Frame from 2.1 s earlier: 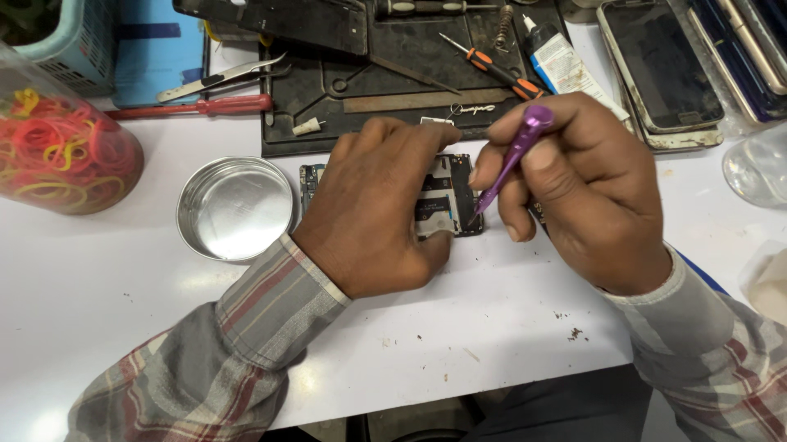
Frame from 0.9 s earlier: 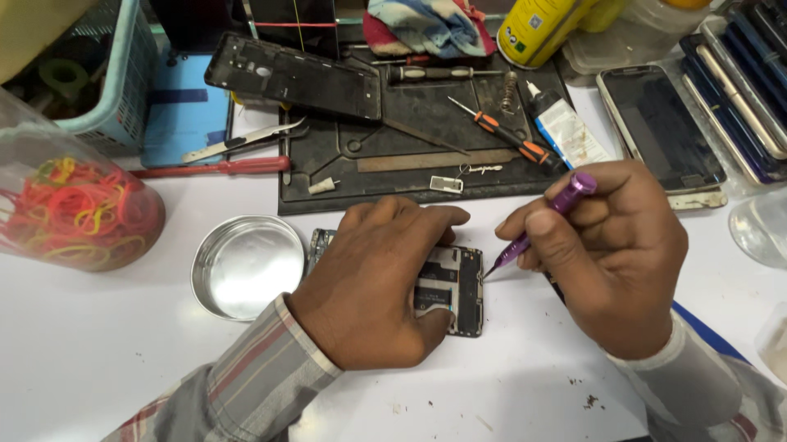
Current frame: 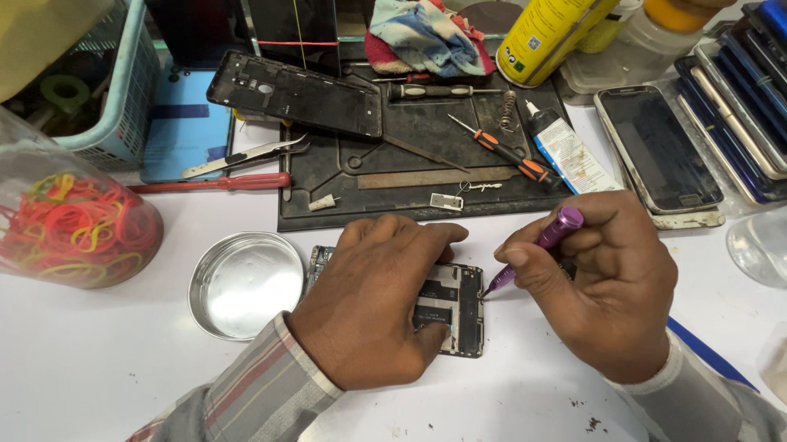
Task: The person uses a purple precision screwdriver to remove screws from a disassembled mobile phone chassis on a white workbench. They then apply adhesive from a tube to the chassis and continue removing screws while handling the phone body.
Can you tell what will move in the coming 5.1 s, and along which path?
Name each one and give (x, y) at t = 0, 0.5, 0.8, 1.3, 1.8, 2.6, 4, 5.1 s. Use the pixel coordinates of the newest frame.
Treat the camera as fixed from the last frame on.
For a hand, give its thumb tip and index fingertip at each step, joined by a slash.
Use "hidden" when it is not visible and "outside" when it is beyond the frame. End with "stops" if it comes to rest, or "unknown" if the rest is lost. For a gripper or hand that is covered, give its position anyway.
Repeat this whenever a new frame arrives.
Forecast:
purple precision screwdriver: (531, 252) (532, 255) (526, 255) (518, 246) (516, 250) (510, 248) stops
disassembled phone chassis: (430, 306) (431, 305) (429, 305) (433, 297) (343, 280) stops
left hand: (433, 333)/(456, 233) (434, 334)/(457, 234) (435, 332)/(460, 234) (453, 307)/(474, 236) (491, 287)/(491, 264) (497, 290)/(495, 271) (496, 287)/(499, 263) (484, 292)/(497, 252)
right hand: (519, 252)/(556, 223) (517, 257)/(555, 225) (523, 256)/(533, 228) (521, 254)/(505, 242) (508, 266)/(504, 220) (522, 260)/(503, 214) (524, 248)/(498, 212) (528, 239)/(504, 228)

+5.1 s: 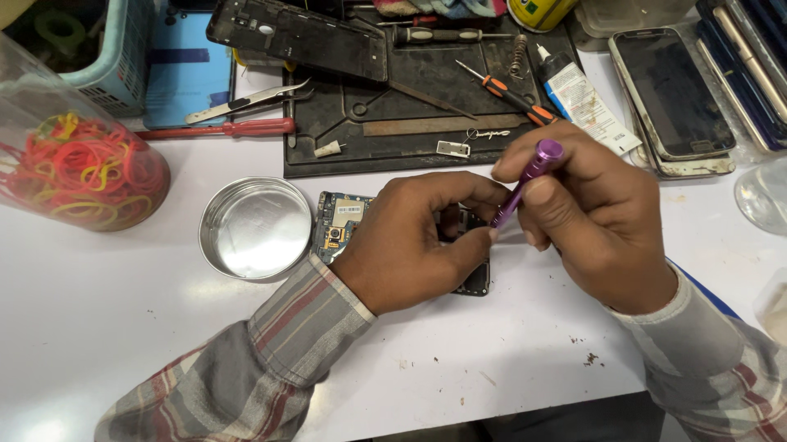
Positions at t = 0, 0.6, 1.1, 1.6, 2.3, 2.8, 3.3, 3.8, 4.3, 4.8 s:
purple precision screwdriver: (516, 192) (521, 194) (518, 195) (519, 196) (550, 163) (531, 173) (526, 179) (520, 184) (527, 183) (508, 179)
disassembled phone chassis: (347, 228) (347, 228) (347, 228) (347, 228) (462, 256) (460, 255) (461, 256) (346, 226) stops
left hand: (488, 242)/(502, 203) (497, 238)/(505, 216) (497, 236)/(503, 219) (496, 239)/(502, 218) (449, 221)/(453, 199) (446, 212)/(443, 190) (447, 215)/(445, 189) (493, 233)/(497, 197) (501, 214)/(503, 195) (494, 215)/(494, 199)
right hand: (534, 185)/(510, 177) (522, 200)/(522, 174) (530, 200)/(525, 163) (546, 185)/(504, 170) (584, 151)/(552, 148) (557, 163)/(530, 154) (545, 169)/(528, 158) (524, 180)/(517, 167) (521, 174)/(533, 171) (526, 171)/(491, 159)

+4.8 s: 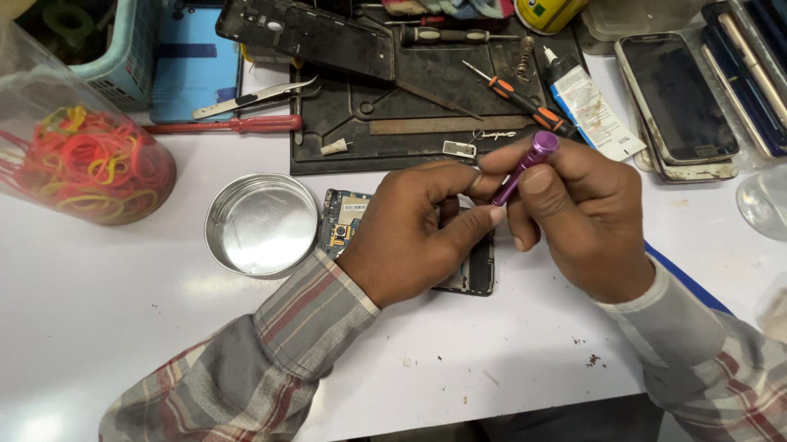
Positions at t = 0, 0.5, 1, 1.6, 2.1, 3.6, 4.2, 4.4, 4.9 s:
right hand: (531, 172)/(496, 160) (523, 178)/(511, 167) (511, 186)/(524, 163) (514, 190)/(520, 159) (524, 192)/(503, 149) (519, 183)/(514, 163) (523, 174)/(509, 163) (536, 185)/(505, 168) (537, 185)/(507, 168)

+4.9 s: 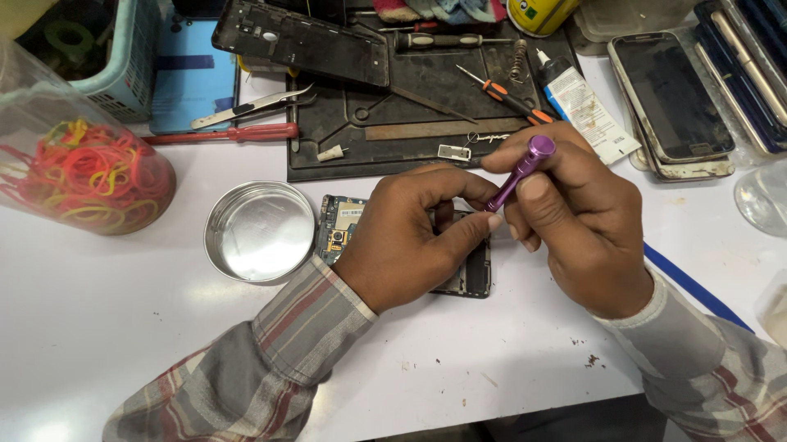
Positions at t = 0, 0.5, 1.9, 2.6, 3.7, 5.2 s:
purple precision screwdriver: (512, 183) (514, 182) (541, 178) (527, 178) (526, 175) (522, 193)
disassembled phone chassis: (347, 228) (347, 228) (442, 257) (446, 265) (457, 267) (411, 256)
left hand: (493, 224)/(494, 205) (479, 227)/(494, 192) (451, 274)/(459, 176) (440, 268)/(465, 192) (481, 320)/(483, 195) (487, 315)/(492, 194)
right hand: (532, 186)/(503, 170) (531, 181)/(502, 168) (544, 174)/(560, 160) (530, 173)/(520, 166) (527, 173)/(575, 116) (514, 169)/(566, 147)

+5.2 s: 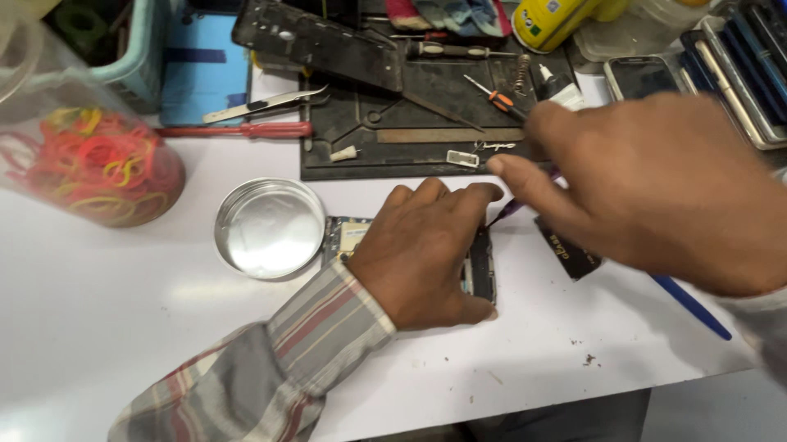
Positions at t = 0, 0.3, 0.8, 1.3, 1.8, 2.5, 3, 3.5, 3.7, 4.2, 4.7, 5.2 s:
purple precision screwdriver: (523, 200) (532, 204) (538, 195) (546, 185) (554, 174) (524, 184) (522, 178) (517, 178) (517, 177) (527, 182) stops
disassembled phone chassis: (412, 258) (414, 258) (420, 260) (424, 260) (421, 256) (412, 259) (411, 259) (411, 260) (362, 252) stops
left hand: (485, 317)/(492, 200) (492, 312)/(500, 196) (503, 311)/(499, 233) (504, 310)/(493, 260) (502, 309)/(483, 260) (491, 320)/(466, 265) (484, 318)/(462, 263) (499, 286)/(482, 214) (509, 237)/(507, 185) (515, 213)/(514, 198) (512, 223)/(511, 215) (501, 219)/(500, 209)
right hand: (516, 178)/(565, 159) (546, 201)/(611, 202) (537, 213)/(585, 200) (564, 216)/(566, 207) (532, 170)/(557, 138) (540, 172)/(519, 171) (533, 169)/(535, 156) (527, 176)/(512, 172) (530, 172)/(517, 166) (649, 98)/(578, 116) (643, 46)/(589, 177) (606, 67)/(557, 169)

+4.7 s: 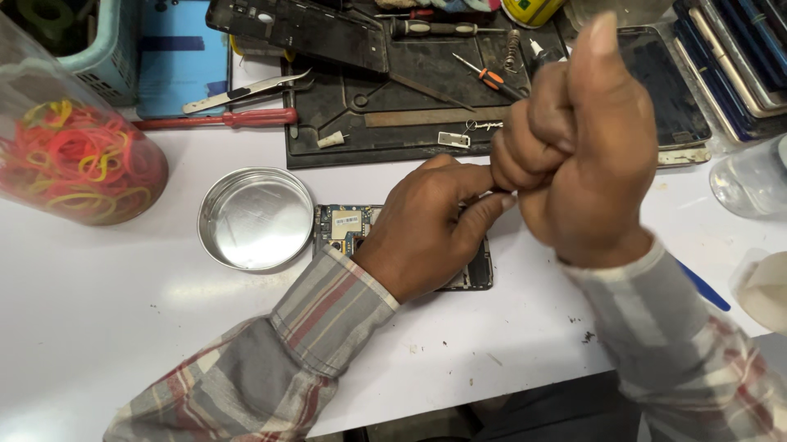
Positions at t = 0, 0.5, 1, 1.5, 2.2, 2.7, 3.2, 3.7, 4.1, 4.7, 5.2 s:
left hand: (505, 204)/(504, 196) (495, 201)/(493, 190) (506, 199)/(501, 185) (509, 183)/(516, 154) (511, 193)/(513, 175) (510, 195)/(504, 176) (509, 192)/(506, 169) (509, 189)/(506, 170) (511, 188)/(509, 167) stops
right hand: (633, 8)/(582, 151) (594, 32)/(549, 144) (544, 125)/(560, 112) (558, 116)/(556, 111) (544, 134)/(571, 132) (544, 142)/(522, 119) (519, 149)/(541, 130) (527, 143)/(511, 140) (518, 144)/(534, 137) (515, 159)/(525, 138) (531, 144)/(503, 140)

